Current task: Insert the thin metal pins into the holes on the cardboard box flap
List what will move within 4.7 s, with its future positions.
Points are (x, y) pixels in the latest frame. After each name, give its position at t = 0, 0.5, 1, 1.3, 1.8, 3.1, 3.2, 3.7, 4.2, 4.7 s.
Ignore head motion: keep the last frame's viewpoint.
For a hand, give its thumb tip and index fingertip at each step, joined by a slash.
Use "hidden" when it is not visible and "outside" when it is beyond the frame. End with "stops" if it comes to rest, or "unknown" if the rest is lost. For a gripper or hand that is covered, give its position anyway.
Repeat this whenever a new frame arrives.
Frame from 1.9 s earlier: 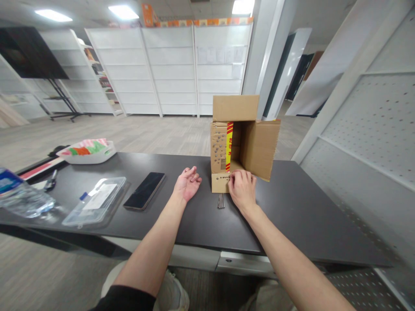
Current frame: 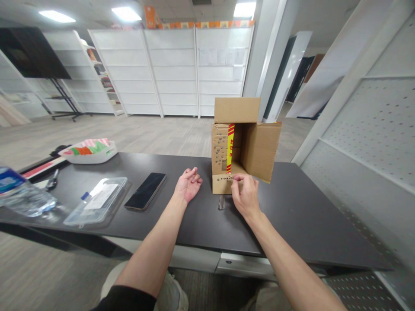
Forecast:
thin metal pin: (231, 179) (230, 182) (228, 189) (226, 194) (224, 199) hidden hidden hidden hidden hidden
right hand: (235, 182)/(234, 180) (235, 185)/(233, 185) (232, 190)/(230, 192) (230, 194)/(229, 195) (228, 197)/(226, 198) (224, 205)/(221, 207) stops

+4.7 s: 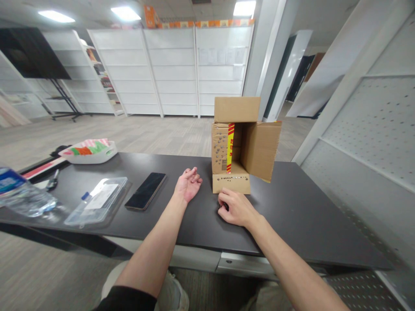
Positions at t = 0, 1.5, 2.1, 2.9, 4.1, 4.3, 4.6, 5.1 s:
right hand: (224, 207)/(223, 208) (218, 201)/(215, 199) (211, 209)/(216, 201) stops

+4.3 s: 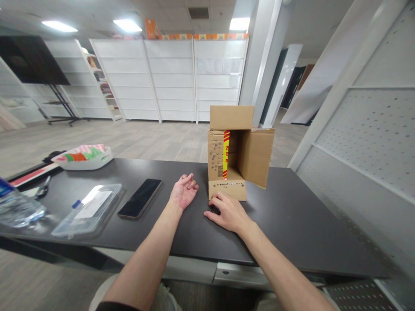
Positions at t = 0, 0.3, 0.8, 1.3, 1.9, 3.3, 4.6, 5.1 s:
right hand: (206, 213)/(211, 207) (206, 213)/(211, 207) (206, 214)/(211, 209) (210, 213)/(212, 210) (212, 215)/(212, 213) (210, 216)/(210, 216) (229, 190)/(228, 186) (230, 189)/(229, 181)

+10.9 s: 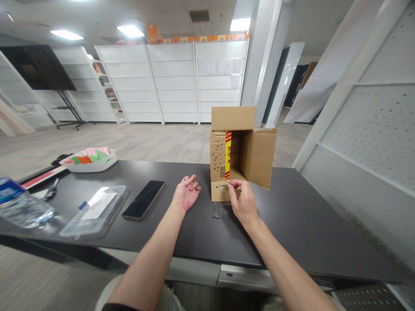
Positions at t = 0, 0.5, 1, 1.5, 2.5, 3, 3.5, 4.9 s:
thin metal pin: (228, 183) (225, 188) (221, 197) (219, 202) (219, 209) stops
right hand: (231, 187)/(231, 185) (226, 192)/(224, 188) (223, 198)/(219, 196) (221, 201)/(219, 201) (221, 213)/(221, 213) (222, 215)/(221, 216) (222, 216)/(221, 216) (225, 220)/(219, 215)

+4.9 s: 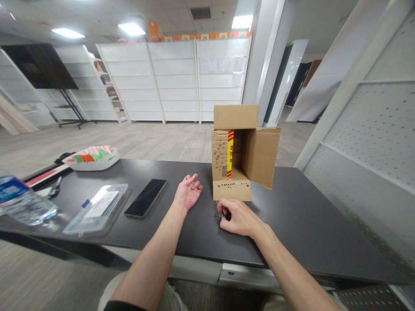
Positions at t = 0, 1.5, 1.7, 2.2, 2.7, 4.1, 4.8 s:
right hand: (226, 219)/(221, 214) (224, 217)/(219, 212) (220, 218)/(215, 209) (218, 218)/(213, 208) (218, 218)/(213, 209) (237, 192)/(234, 185) (239, 186)/(236, 186)

